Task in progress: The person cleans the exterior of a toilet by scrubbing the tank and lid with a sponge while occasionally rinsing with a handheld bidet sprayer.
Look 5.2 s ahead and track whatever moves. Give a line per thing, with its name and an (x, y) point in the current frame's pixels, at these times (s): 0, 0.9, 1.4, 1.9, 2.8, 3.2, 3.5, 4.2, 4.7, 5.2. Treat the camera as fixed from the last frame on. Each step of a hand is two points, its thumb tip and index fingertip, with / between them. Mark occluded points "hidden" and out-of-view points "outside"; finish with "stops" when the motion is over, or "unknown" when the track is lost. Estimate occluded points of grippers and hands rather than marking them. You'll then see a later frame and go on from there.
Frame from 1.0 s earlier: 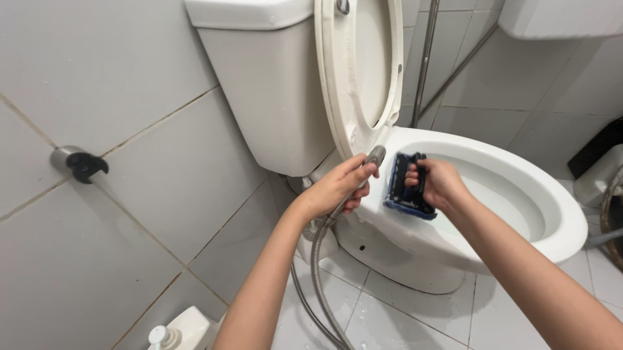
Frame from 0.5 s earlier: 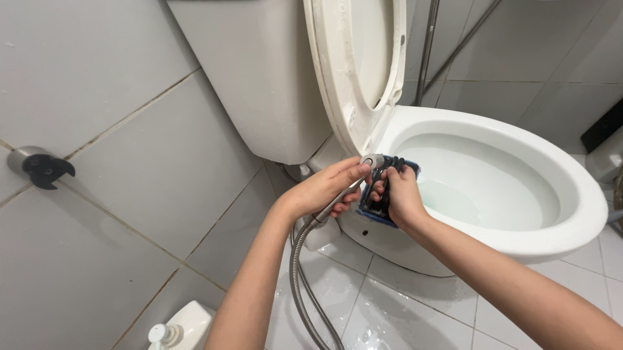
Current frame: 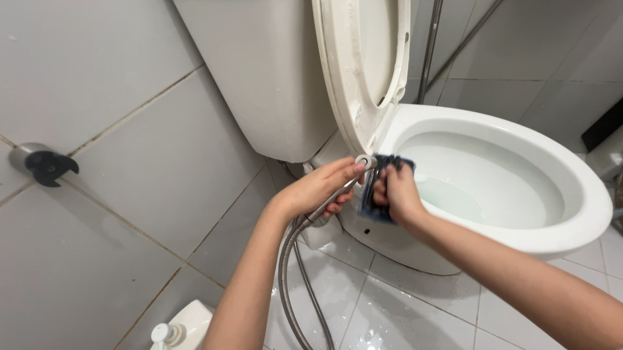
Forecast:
metal bidet sprayer: (344, 187) (364, 178) (391, 152) (397, 135) (411, 122) (421, 116) (442, 134) (474, 142) (484, 145) (454, 138)
blue scrub sponge with black handle: (384, 190) (391, 177) (402, 150) (414, 134) (421, 134) (420, 112) (520, 134) (488, 126) (522, 132) (434, 114)
left hand: (363, 163)/(357, 186) (392, 161)/(383, 179) (413, 134)/(400, 157) (411, 116)/(407, 131) (415, 103)/(422, 124) (427, 98)/(431, 122) (451, 110)/(453, 135) (491, 116)/(488, 143) (501, 116)/(499, 146) (465, 108)/(466, 135)
right hand: (390, 169)/(389, 174) (395, 152)/(390, 161) (409, 126)/(402, 136) (415, 108)/(410, 116) (419, 105)/(414, 114) (421, 90)/(417, 100) (527, 110)/(519, 122) (495, 99)/(493, 111) (528, 103)/(525, 114) (438, 93)/(436, 99)

